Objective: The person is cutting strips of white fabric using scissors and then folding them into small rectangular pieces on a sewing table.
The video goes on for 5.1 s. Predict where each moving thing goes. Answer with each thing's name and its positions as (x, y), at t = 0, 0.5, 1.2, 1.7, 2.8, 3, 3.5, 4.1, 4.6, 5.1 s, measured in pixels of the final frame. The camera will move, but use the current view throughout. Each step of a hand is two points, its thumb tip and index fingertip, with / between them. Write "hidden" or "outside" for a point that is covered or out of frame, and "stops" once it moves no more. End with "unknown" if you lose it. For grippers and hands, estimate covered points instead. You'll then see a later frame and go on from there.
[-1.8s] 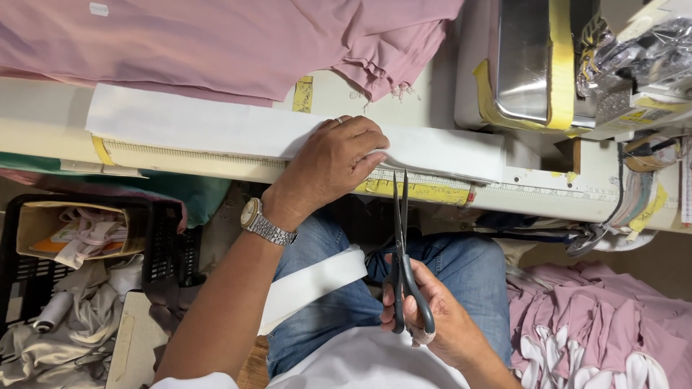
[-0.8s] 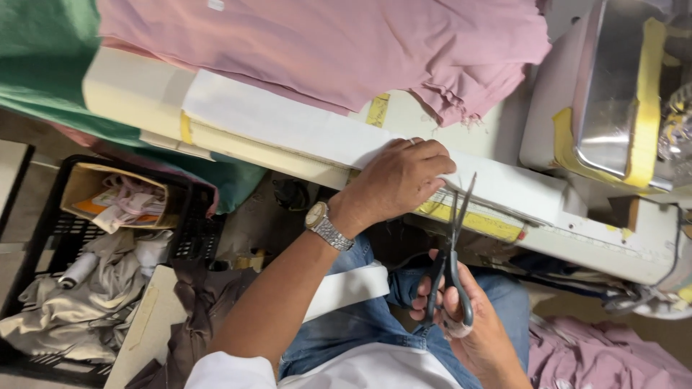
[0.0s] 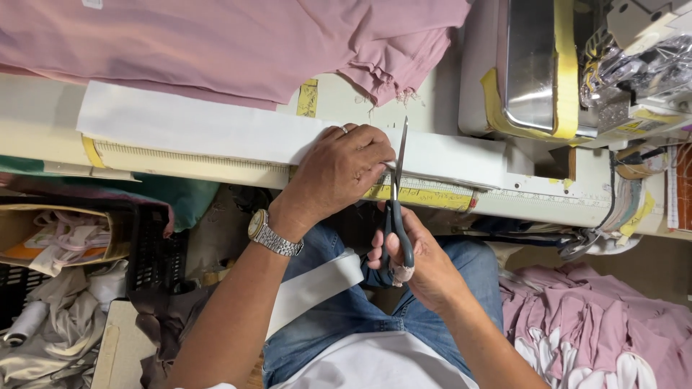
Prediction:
black-handled scissors: (395, 205) (392, 206) (396, 191) (397, 184) (418, 228) (408, 272) (396, 257) (388, 209) (387, 197) (386, 184)
long white fabric strip: (251, 133) (249, 132) (250, 136) (251, 136) (208, 133) (231, 140) stops
left hand: (385, 167)/(386, 164) (378, 168)/(388, 163) (381, 168)/(387, 168) (382, 170)/(389, 171) (288, 105)/(281, 94) (355, 171)/(359, 167) (376, 178)/(377, 172) (371, 171)/(382, 170) (376, 173)/(391, 165) (375, 175)/(385, 172)
right hand: (387, 236)/(379, 209) (379, 232)/(367, 220) (391, 210)/(371, 220) (397, 196)/(377, 212) (411, 278)/(391, 235) (409, 319)/(388, 280) (398, 299)/(377, 270) (380, 237)/(369, 223) (381, 222)/(368, 208) (378, 204)/(367, 204)

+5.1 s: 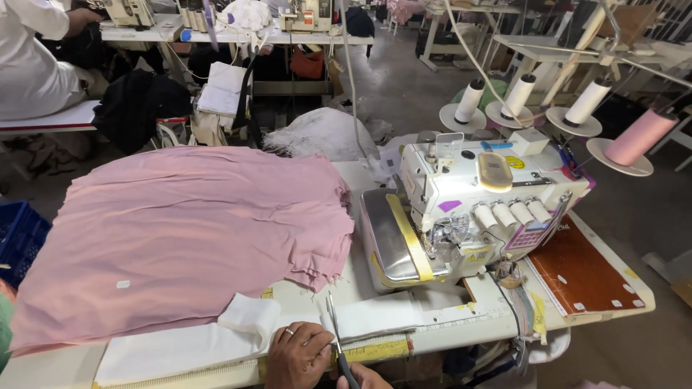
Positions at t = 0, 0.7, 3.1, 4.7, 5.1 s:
black-handled scissors: (339, 351) (339, 355) (517, 372) hidden hidden
long white fabric strip: (211, 346) (232, 338) hidden (284, 311) (284, 311)
right hand: (335, 371)/(331, 376) (335, 379)/(328, 381) (529, 366)/(506, 375) unknown

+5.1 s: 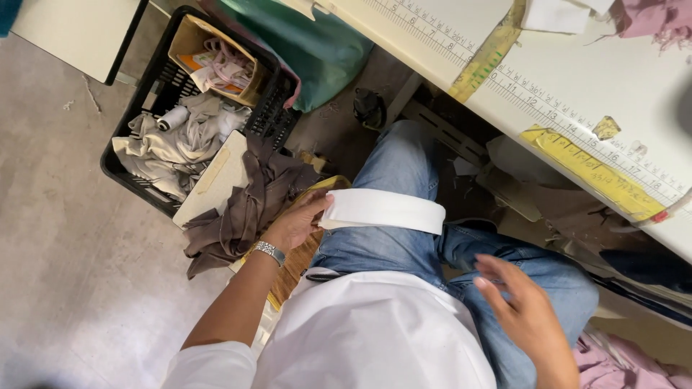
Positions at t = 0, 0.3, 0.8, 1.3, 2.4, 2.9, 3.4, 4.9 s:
stack of white fabric strips: (382, 210) (380, 211) (362, 217) (442, 241) (476, 280) (487, 267) (478, 264) (411, 229)
left hand: (332, 198)/(334, 196) (330, 198)/(340, 199) (343, 231)/(344, 204) (419, 290)/(439, 235) (460, 270)/(480, 267) (497, 282)/(528, 231) (493, 280)/(517, 229) (430, 219)/(427, 187)
right hand: (480, 281)/(477, 260) (432, 248)/(433, 229) (368, 227)/(366, 189) (453, 260)/(453, 230) (496, 309)/(513, 280) (508, 286)/(514, 263) (506, 291)/(527, 270) (482, 267)/(492, 258)

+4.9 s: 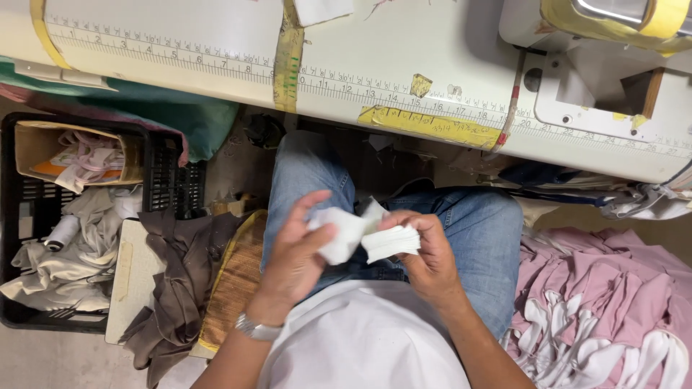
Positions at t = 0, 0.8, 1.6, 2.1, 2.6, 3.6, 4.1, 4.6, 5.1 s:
black-handled scissors: hidden hidden hidden outside outside outside outside (673, 184) (408, 249)
long white fabric strip: (391, 243) (497, 231) (528, 8) (359, 59) (350, 53) (280, 58) (276, 41) (303, 49) (262, 44)
stack of white fabric strips: (339, 232) (308, 227) stops
left hand: (331, 227)/(321, 195) (473, 233)/(516, 218) unknown
right hand: (396, 247)/(403, 234) (488, 244)/(489, 220) (432, 197)/(435, 173) (592, 81)/(591, 75) (518, 127)/(524, 102) outside outside outside (412, 296)/(388, 240)

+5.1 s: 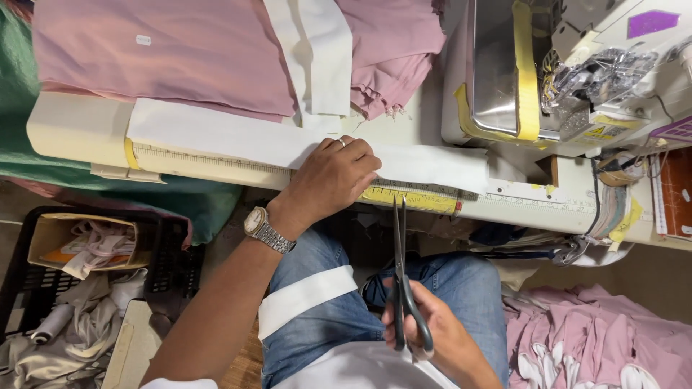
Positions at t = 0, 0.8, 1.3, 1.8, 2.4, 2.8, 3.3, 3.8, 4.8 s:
black-handled scissors: (400, 274) (376, 227) (381, 202) (381, 184) (383, 182) (385, 183) (406, 234) (376, 265) (377, 203)
long white fabric strip: (287, 145) (282, 143) (286, 143) (284, 141) (283, 143) (283, 142) (264, 133) (250, 137) (249, 139)
left hand: (372, 176)/(372, 169) (371, 172)/(374, 164) (376, 171)/(373, 169) (376, 167)/(372, 169) (375, 169)/(372, 170) (374, 171)/(371, 170) (284, 116)/(278, 101) (368, 173)/(367, 173) (371, 175)/(369, 174)
right hand: (408, 322)/(384, 286) (380, 259)/(369, 236) (370, 231)/(369, 219) (382, 204)/(364, 206) (388, 199)/(368, 207) (385, 200)/(370, 197) (405, 278)/(392, 238) (386, 304)/(370, 276) (370, 224)/(368, 214)

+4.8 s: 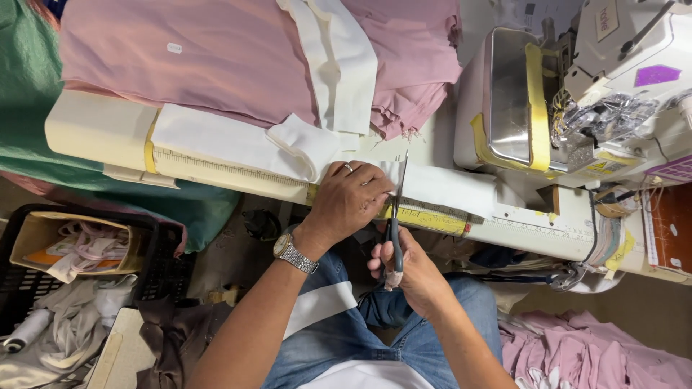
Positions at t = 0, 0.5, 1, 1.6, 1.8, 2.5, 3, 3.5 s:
black-handled scissors: (395, 221) (395, 230) (397, 228) (397, 227) (400, 218) (443, 270) (494, 265) (457, 312)
long white fabric strip: (270, 151) (273, 149) (276, 151) (276, 153) (278, 152) (281, 152) (279, 150) (307, 160)
left hand: (386, 194)/(384, 192) (390, 173)/(390, 166) (392, 181)/(384, 182) (394, 189)/(388, 189) (396, 190)/(387, 194) (392, 178)/(387, 174) (392, 178)/(388, 170) (285, 156)/(273, 140)
right hand: (381, 242)/(377, 232) (378, 257)/(375, 241) (385, 256)/(378, 242) (385, 257)/(379, 242) (392, 248)/(383, 240) (468, 327)/(412, 284) (514, 319)/(457, 274) (481, 363)/(432, 324)

